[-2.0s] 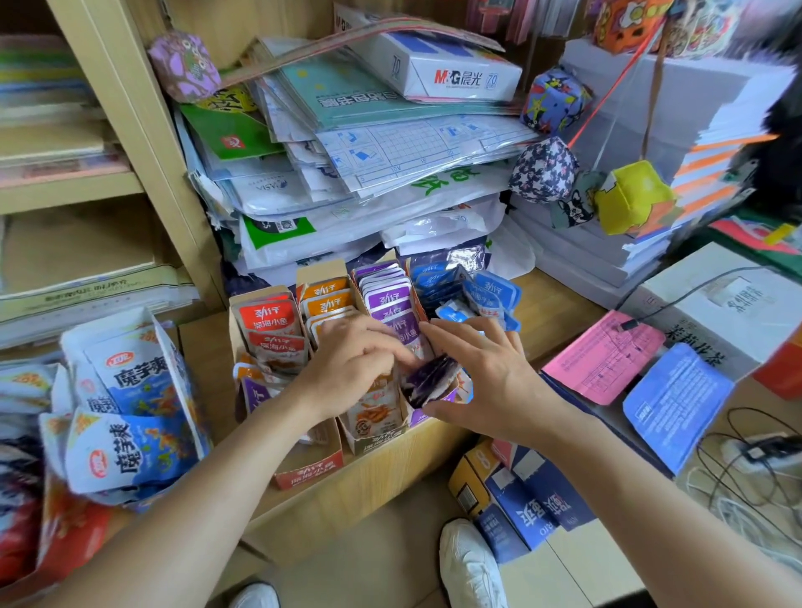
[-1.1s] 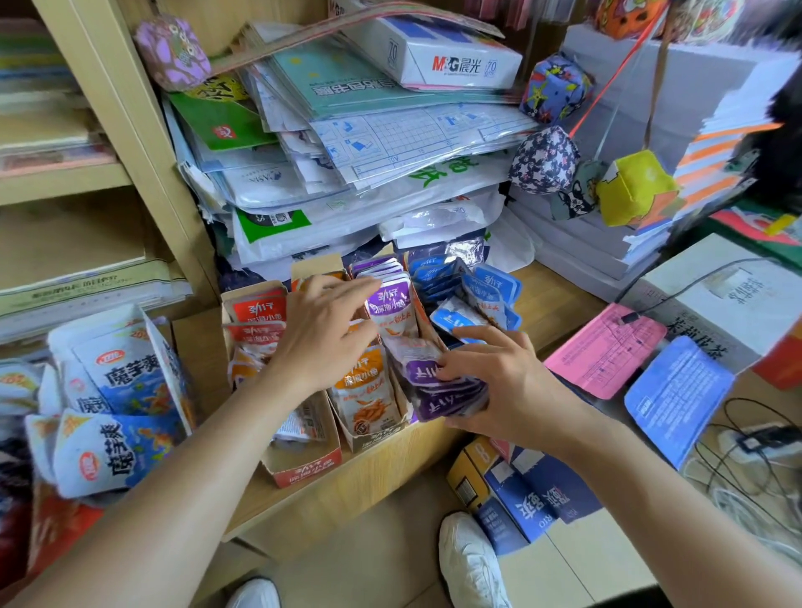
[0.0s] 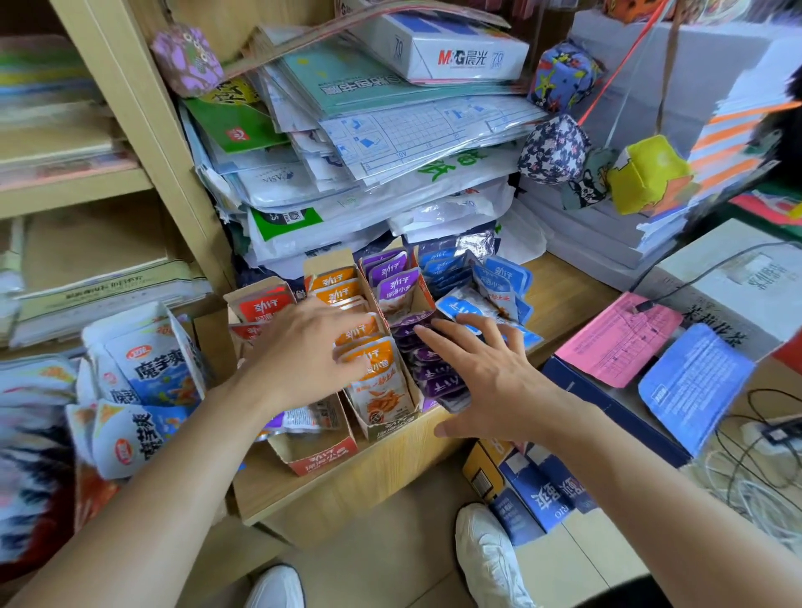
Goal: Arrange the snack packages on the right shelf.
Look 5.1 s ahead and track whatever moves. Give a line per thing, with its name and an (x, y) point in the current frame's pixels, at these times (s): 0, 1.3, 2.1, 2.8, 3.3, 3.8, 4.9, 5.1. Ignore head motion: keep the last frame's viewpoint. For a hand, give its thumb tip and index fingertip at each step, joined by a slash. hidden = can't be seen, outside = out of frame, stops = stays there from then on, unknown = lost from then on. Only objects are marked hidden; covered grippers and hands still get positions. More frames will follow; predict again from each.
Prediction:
bunch of purple snack packets: (429, 359) hidden (420, 381) stops
purple and white snack packet: (298, 419) (265, 374) (384, 291) (403, 308) (402, 301) (400, 306) (370, 314) (396, 320)
bunch of red snack packets: (261, 312) (261, 312) (261, 312) (261, 312) (261, 312) (261, 312) (261, 312) (228, 365)
red cardboard display box: (292, 394) (292, 394) (292, 394) (292, 394) (292, 394) (292, 394) (268, 393) (266, 395)
row of orange snack packets: (351, 316) (313, 339) (351, 364) (360, 383) (357, 363) (359, 373) (333, 312) (333, 312)
left hand: (367, 353)/(374, 319) (248, 344)/(246, 345) (389, 296)/(376, 264) (408, 314)/(402, 310) (376, 281)/(373, 291) (393, 308)/(406, 298) (361, 380)/(361, 378) (360, 383)/(362, 380)
right hand: (431, 429)/(419, 320) (367, 400)/(360, 371) (402, 410)/(373, 368) (387, 398)/(370, 360) (388, 401)/(373, 364) (385, 402)/(380, 362) (376, 335)/(356, 317) (386, 333)/(396, 308)

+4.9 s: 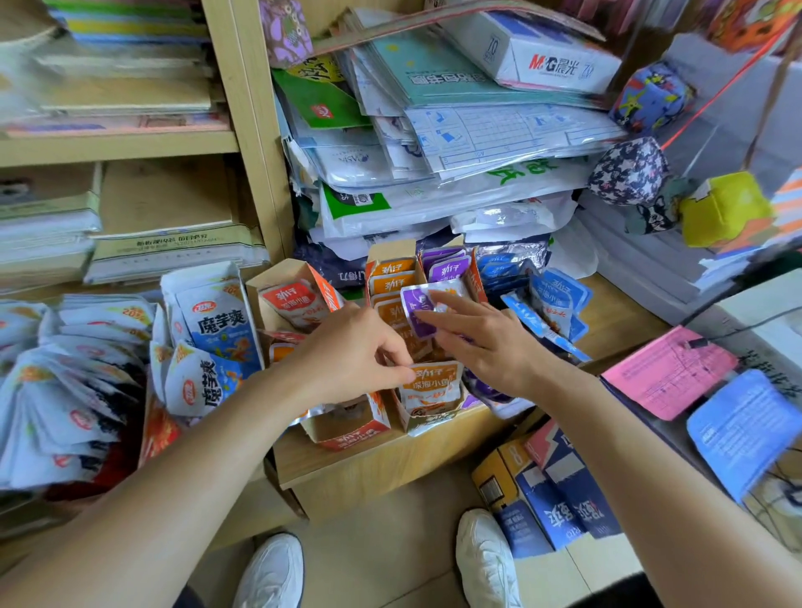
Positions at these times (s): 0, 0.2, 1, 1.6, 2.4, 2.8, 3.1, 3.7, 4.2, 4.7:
purple and white snack packet: (434, 306) (453, 316) (451, 307) stops
orange and silver snack packet: (345, 385) (345, 385) (345, 385) (326, 380) (343, 368) (395, 312) (442, 344) (414, 364) hidden hidden
orange and silver snack packets: hidden hidden hidden hidden hidden hidden hidden hidden (351, 340) (372, 327)
bunch of red snack packets: (294, 308) (288, 333) (300, 346) (320, 341) (333, 309) (336, 312) (332, 317) (338, 329) (330, 334) (329, 307)
red cardboard display box: (322, 366) (320, 367) (323, 364) (342, 367) stops
left hand: (416, 369)/(415, 367) (415, 371)/(416, 369) (297, 361)/(304, 329) (310, 344)/(304, 344) (328, 331)/(325, 331) (312, 377)/(331, 331) (330, 372)/(324, 344) (332, 328)/(327, 323) (309, 354)/(319, 326) (315, 371)/(322, 367)
right hand: (437, 327)/(414, 306) (442, 327)/(450, 304) (366, 392)/(358, 360) (322, 377)/(347, 365) (340, 366)/(356, 351) (402, 314)/(401, 302) (452, 339)/(452, 332) (396, 357)/(404, 324) (371, 341)/(364, 339) (386, 320)/(381, 317)

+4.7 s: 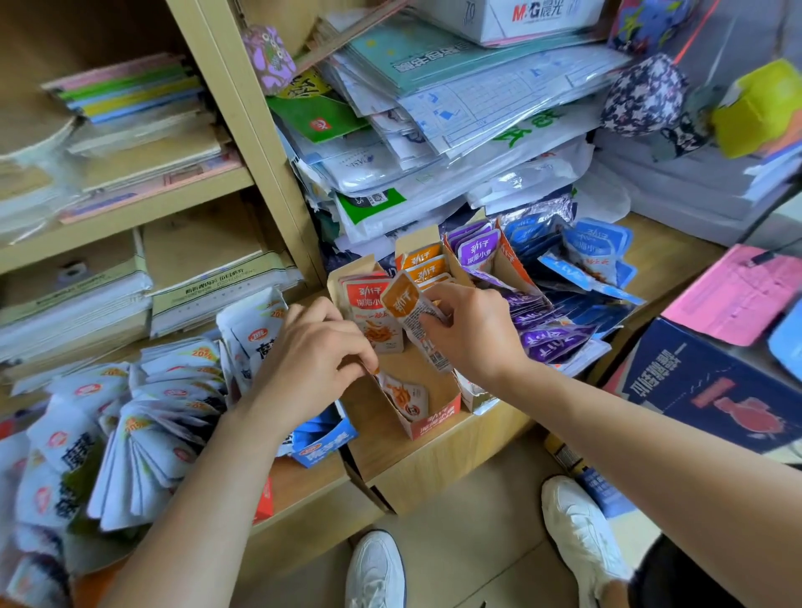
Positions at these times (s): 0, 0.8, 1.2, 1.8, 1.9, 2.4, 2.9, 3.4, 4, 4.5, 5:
orange and silver snack packet: hidden (477, 355) (485, 353) (489, 361) (488, 357) (482, 359) (472, 361) (482, 375) stops
orange and silver snack packets: (416, 318) (496, 303) (515, 264) (453, 299) (452, 295) (451, 313) (428, 341) (443, 365) (438, 358) (430, 344) (438, 359)
bunch of red snack packets: (371, 308) (364, 303) (347, 304) stops
row of orange snack packets: (424, 267) (424, 267) (424, 267) (424, 267) (424, 267) (424, 267) (432, 276) (435, 302) (427, 288) (430, 290) (427, 296)
left hand: (372, 372)/(378, 366) (422, 336)/(418, 288) (490, 346)/(476, 318) (479, 356)/(467, 333) (463, 338)/(456, 311) (465, 291)/(451, 273) (445, 289)/(456, 282) (430, 268)/(458, 313) (441, 256)/(462, 315) (435, 273)/(444, 280) (428, 269)/(439, 276)
right hand: (428, 309)/(422, 306) (518, 300)/(509, 280) (535, 259)/(528, 233) (484, 317)/(469, 289) (488, 360)/(466, 312) (489, 351)/(485, 302) (466, 358)/(458, 321) (480, 379)/(473, 350) (478, 371)/(470, 337) (475, 367)/(466, 312) (476, 370)/(475, 344)

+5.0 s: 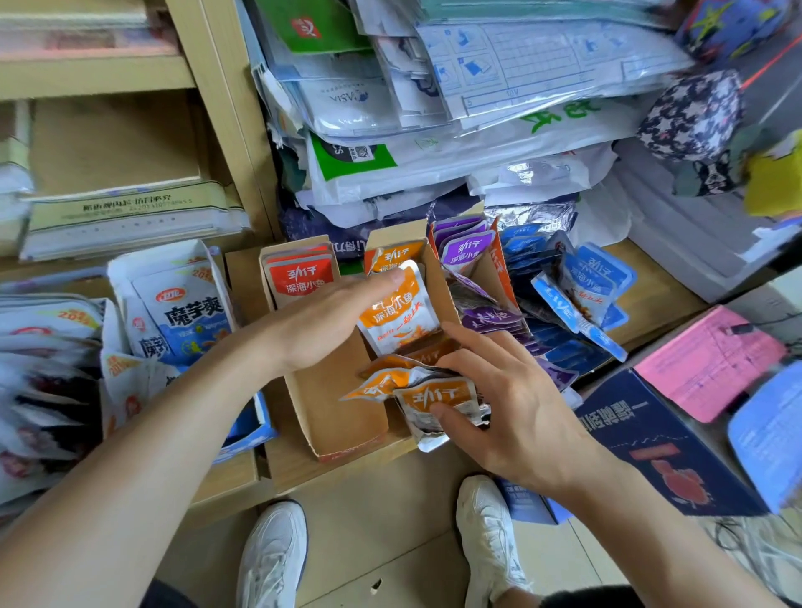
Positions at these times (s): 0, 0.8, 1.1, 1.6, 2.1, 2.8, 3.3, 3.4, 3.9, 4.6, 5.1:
bunch of purple snack packets: (495, 323) (495, 323) (495, 323) (495, 323) (495, 323) (495, 323) (594, 380) (587, 374) (589, 406) (640, 568) (640, 568)
orange and silver snack packet: (439, 405) (433, 421) (437, 415) (430, 393) (443, 376) (417, 376) stops
orange and silver snack packets: (391, 380) (394, 403) (395, 390) (379, 366) (414, 327) (379, 325) stops
row of orange snack packets: (396, 301) (408, 309) (406, 300) (404, 271) stops
bunch of blue snack packets: (585, 296) (585, 296) (585, 296) (585, 296) (585, 296) (581, 288) (574, 306) (574, 305) (582, 310) (689, 410) (689, 410)
left hand: (405, 276)/(415, 275) (408, 290)/(426, 307) (417, 303)/(432, 343) (381, 251)/(403, 233) (425, 345)/(422, 265) (582, 452)/(577, 354) (522, 346)/(524, 335) (517, 339)/(516, 326) (537, 361)/(519, 330) (418, 474)/(424, 462) outside
right hand: (433, 404)/(437, 367) (430, 423)/(429, 388) (429, 417)/(436, 378) (423, 404)/(442, 336) (415, 368)/(475, 316) (603, 291)/(626, 253) (567, 334)/(595, 270) (564, 338)/(586, 275) (566, 346)/(627, 266) (511, 391)/(510, 353) (158, 517)/(143, 478)

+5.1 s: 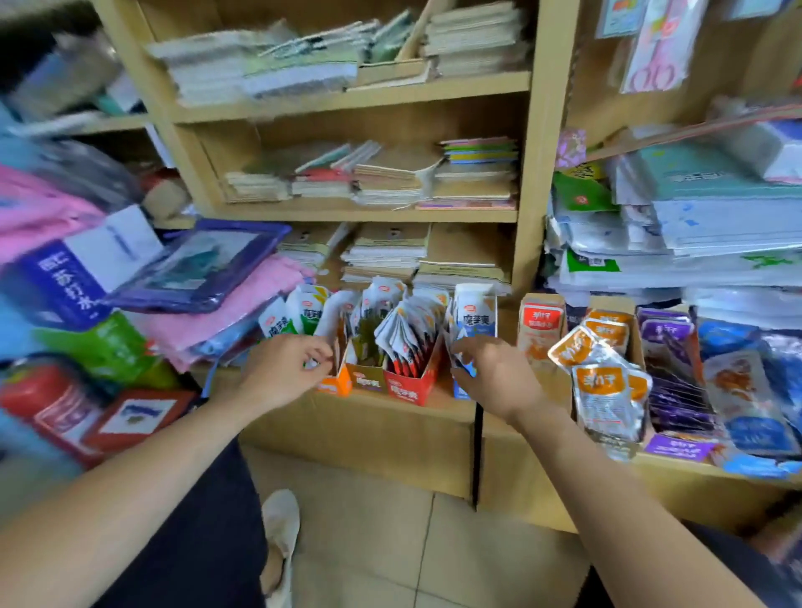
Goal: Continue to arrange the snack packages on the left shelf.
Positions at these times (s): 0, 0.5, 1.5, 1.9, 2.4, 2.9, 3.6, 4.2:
green and white snack pouch: (308, 307) (308, 307) (301, 305) (315, 314) (302, 320) (303, 313) (295, 323) (285, 322)
green and white snack pouches: (278, 321) (272, 349) (254, 336) (255, 348) (252, 345) (251, 347) (247, 348) (246, 314)
left hand: (328, 366)/(333, 360) (285, 360)/(278, 339) (259, 333)/(245, 341) (259, 354)/(265, 346) (261, 350)/(266, 344) (259, 359)/(263, 349) (257, 362)/(255, 353) (255, 308)/(252, 307)
right hand: (457, 371)/(456, 355) (340, 389)/(337, 346) (293, 322)/(286, 295) (322, 290)/(324, 298) (302, 293)/(296, 289) (304, 295)/(308, 281) (299, 312)/(290, 299) (264, 338)/(268, 300)

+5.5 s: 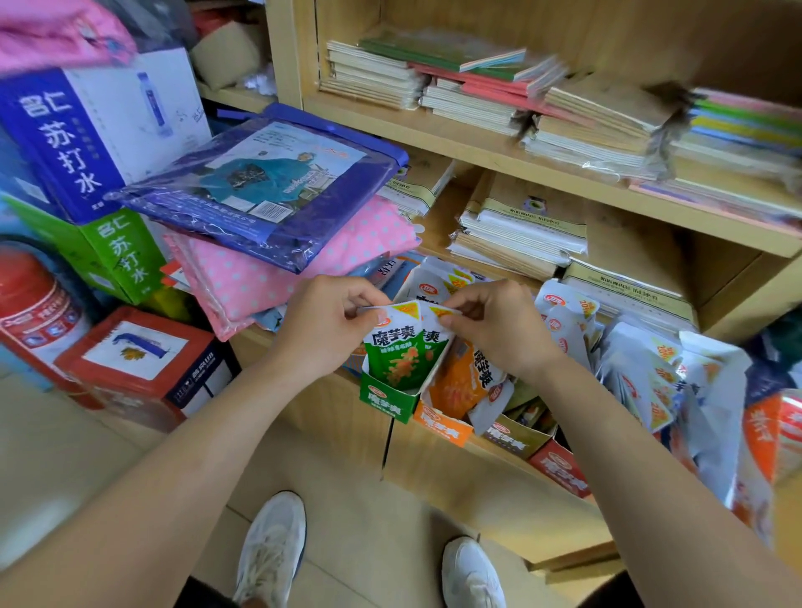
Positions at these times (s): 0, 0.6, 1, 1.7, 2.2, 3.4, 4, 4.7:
green and white snack pouch: (432, 286) (428, 310) (430, 299) (451, 287) (450, 289) hidden hidden hidden
green and white snack pouches: (403, 343) (403, 343) (407, 344) (422, 333) (418, 337) (435, 304) stops
green cardboard display box: (390, 394) (390, 394) (390, 394) (390, 393) (390, 395) (382, 355) (405, 309) (405, 309)
orange and white snack pouch: (466, 379) (466, 379) (466, 379) (466, 379) (466, 379) (466, 379) (483, 377) (449, 344)
left hand: (382, 317)/(387, 313) (391, 347)/(395, 317) (395, 323)/(397, 318) (411, 363)/(392, 327) (408, 335)/(378, 333) (461, 386)/(435, 332) (475, 365)/(461, 347) (431, 307)/(425, 307)
right hand: (444, 315)/(442, 313) (448, 299)/(454, 307) (465, 293)/(455, 264) (454, 317)/(461, 266) (437, 321)/(449, 251) (447, 332)/(446, 273) (528, 344)/(505, 324) (516, 367)/(505, 360)

